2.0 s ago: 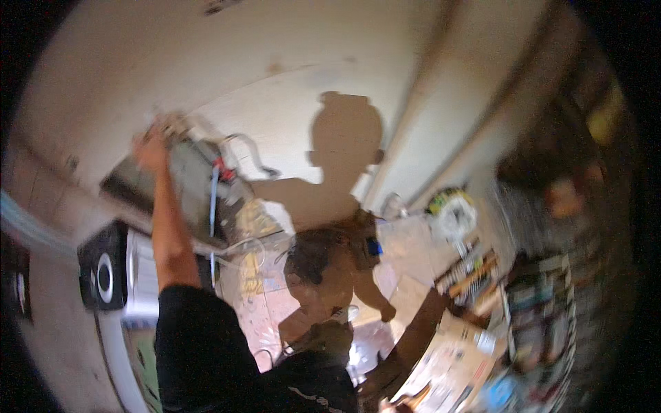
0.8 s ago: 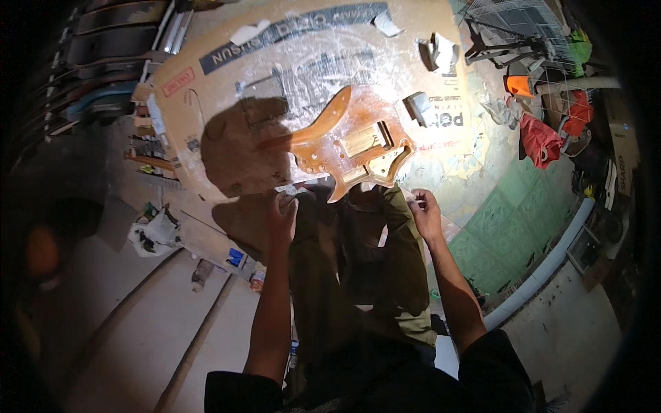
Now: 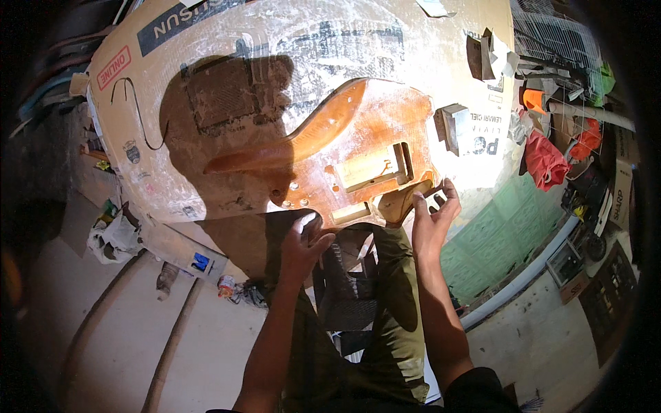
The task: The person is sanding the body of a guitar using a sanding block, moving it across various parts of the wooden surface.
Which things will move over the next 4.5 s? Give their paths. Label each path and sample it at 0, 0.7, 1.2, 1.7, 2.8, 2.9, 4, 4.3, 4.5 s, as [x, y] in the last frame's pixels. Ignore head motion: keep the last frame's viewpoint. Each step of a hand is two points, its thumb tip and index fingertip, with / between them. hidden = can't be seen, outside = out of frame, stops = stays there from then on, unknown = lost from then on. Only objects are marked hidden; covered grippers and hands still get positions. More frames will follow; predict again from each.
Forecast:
wooden guitar body: [353, 157] [333, 182] [295, 183] [263, 174] [237, 180] [238, 181] [259, 178] [266, 166] [272, 169]
folded gray sandpaper piece: [496, 54] [496, 54] [432, 17] [356, 134] [277, 168] [283, 138] [321, 94] [407, 36] outside
left hand: [330, 235]/[312, 218] [277, 284]/[245, 263] [201, 256]/[192, 237] [203, 224]/[203, 225] [198, 217]/[198, 215] [198, 218]/[198, 216] [196, 219]/[202, 221] [190, 216]/[193, 213] [193, 220]/[198, 221]
right hand: [419, 194]/[444, 181] [472, 123]/[474, 123] [441, 33]/[444, 32] [362, 153]/[358, 132] [299, 181]/[268, 175] [303, 168]/[274, 158] [340, 112]/[320, 95] [417, 52]/[418, 36] [468, 62]/[480, 59]

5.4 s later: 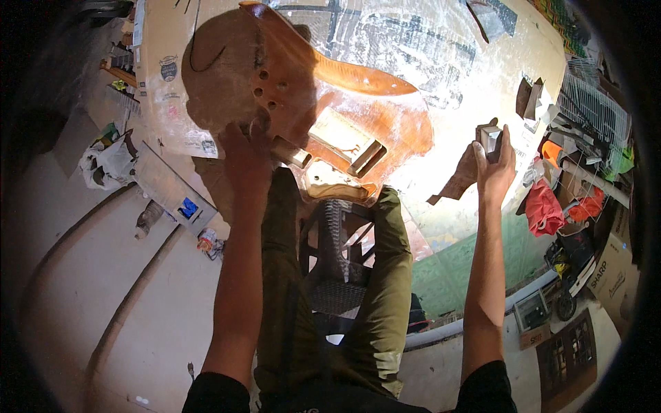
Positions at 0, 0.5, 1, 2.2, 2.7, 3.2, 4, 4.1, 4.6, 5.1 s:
wooden guitar body: [330, 119] [334, 118] [332, 109] [338, 139] [338, 139] [338, 139] [374, 123] [386, 124] stops
sanding block wrapped in sandpaper: [490, 140] [445, 161] [428, 209] [391, 285] [405, 285] [412, 293] [418, 274] [420, 265] [412, 273] [406, 263]
left hand: [257, 125]/[243, 130] [275, 135]/[256, 125] [293, 140]/[278, 129] [387, 259]/[385, 245] [372, 221]/[371, 205] [366, 236]/[364, 213] [388, 197]/[380, 179] [412, 224]/[413, 205] [397, 244]/[404, 229] [389, 235]/[398, 222]
right hand: [480, 144]/[506, 129] [464, 153]/[448, 131] [447, 177]/[417, 160] [406, 254]/[386, 249] [421, 255]/[407, 245] [427, 266]/[417, 249] [432, 247]/[419, 234] [436, 246]/[425, 229] [441, 244]/[419, 230] [423, 240]/[407, 228]

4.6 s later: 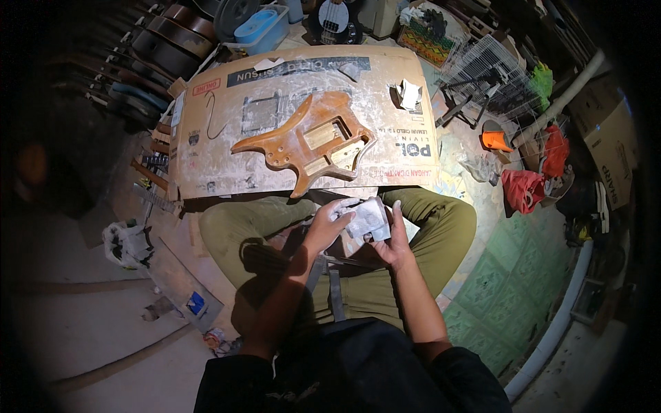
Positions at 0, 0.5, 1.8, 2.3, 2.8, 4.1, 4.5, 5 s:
sanding block wrapped in sandpaper: [371, 220] [364, 221] [367, 215] [361, 214] [354, 214] [325, 162] [318, 149] [323, 158]
left hand: [354, 214]/[355, 203] [348, 217]/[351, 205] [355, 218]/[356, 209] [350, 213]/[352, 208] [344, 209]/[343, 206] [292, 143]/[288, 146] stops
right hand: [394, 203]/[371, 203] [378, 208]/[362, 208] [366, 223]/[376, 205] [360, 223]/[370, 209] [346, 223]/[357, 207] [320, 166]/[309, 152] stops

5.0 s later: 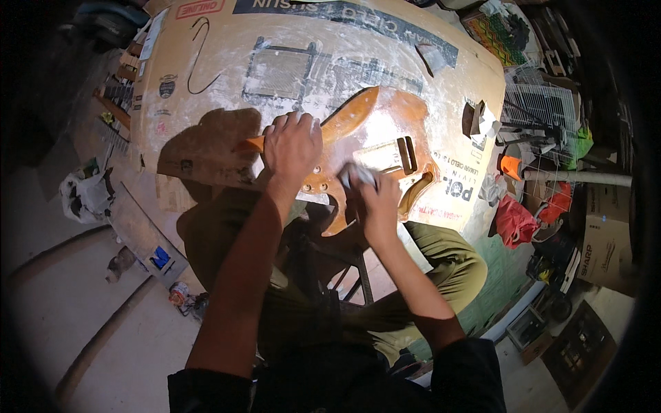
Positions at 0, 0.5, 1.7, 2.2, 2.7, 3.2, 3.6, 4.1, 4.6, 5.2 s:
sanding block wrapped in sandpaper: [360, 177] [357, 154] [364, 180] [354, 154] [351, 154] [348, 178] [343, 149] [345, 151] [346, 184] [348, 167]
right hand: [355, 181]/[350, 161] [359, 178]/[352, 160] [359, 187]/[350, 173] [360, 175]/[350, 159] [353, 176]/[348, 162] [347, 190]/[340, 175] [348, 173]/[343, 156] [348, 173]/[346, 156] [342, 189]/[336, 174] [348, 179]/[345, 162]

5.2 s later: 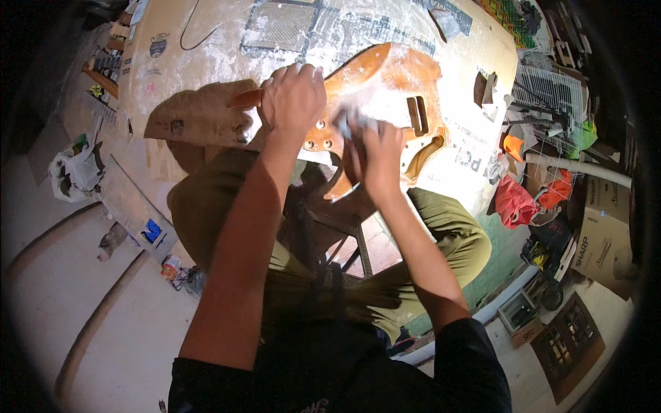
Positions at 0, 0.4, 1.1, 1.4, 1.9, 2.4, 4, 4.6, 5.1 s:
sanding block wrapped in sandpaper: [354, 124] [357, 142] [392, 222] [386, 217] [386, 212] [386, 212] [414, 205] [385, 223] [379, 229]
left hand: [318, 73]/[307, 72] [319, 73]/[311, 75] [344, 107]/[310, 74] [349, 120]/[316, 66] [347, 121]/[316, 64] [344, 126]/[314, 67] [341, 169]/[297, 115] [381, 218]/[383, 196] [385, 230]/[393, 213]
right hand: [354, 137]/[351, 119] [347, 144]/[349, 125] [382, 231]/[393, 215] [380, 226]/[392, 214] [377, 217]/[391, 204] [376, 217]/[391, 203] [412, 209]/[419, 196] [402, 222]/[394, 202] [392, 210]/[372, 205]

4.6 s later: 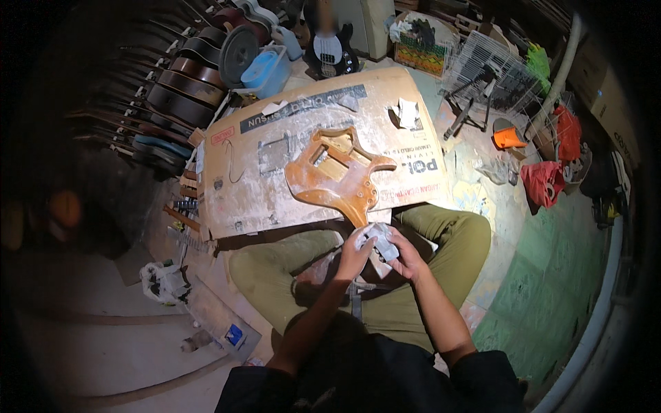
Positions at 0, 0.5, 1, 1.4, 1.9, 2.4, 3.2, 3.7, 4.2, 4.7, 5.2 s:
sanding block wrapped in sandpaper: [381, 243] [379, 249] [381, 245] [377, 245] [379, 245] [378, 245] [375, 238] [375, 238] [378, 243] [375, 201] [363, 191]
left hand: [375, 239]/[372, 225] [376, 243]/[376, 228] [375, 243]/[372, 231] [370, 244]/[365, 232] [369, 243]/[370, 230] [366, 242]/[368, 231] [369, 241]/[364, 234] [368, 242]/[364, 234] [366, 240]/[358, 232] [352, 192]/[343, 186] [345, 165]/[316, 147]
right hand: [390, 233]/[380, 226] [384, 232]/[373, 239] [386, 232]/[372, 234] [384, 229]/[372, 230] [390, 227]/[375, 235] [387, 231]/[375, 238] [380, 243]/[382, 232] [379, 244]/[382, 234] [373, 250]/[380, 235] [372, 213]/[375, 197] [365, 204]/[357, 193]

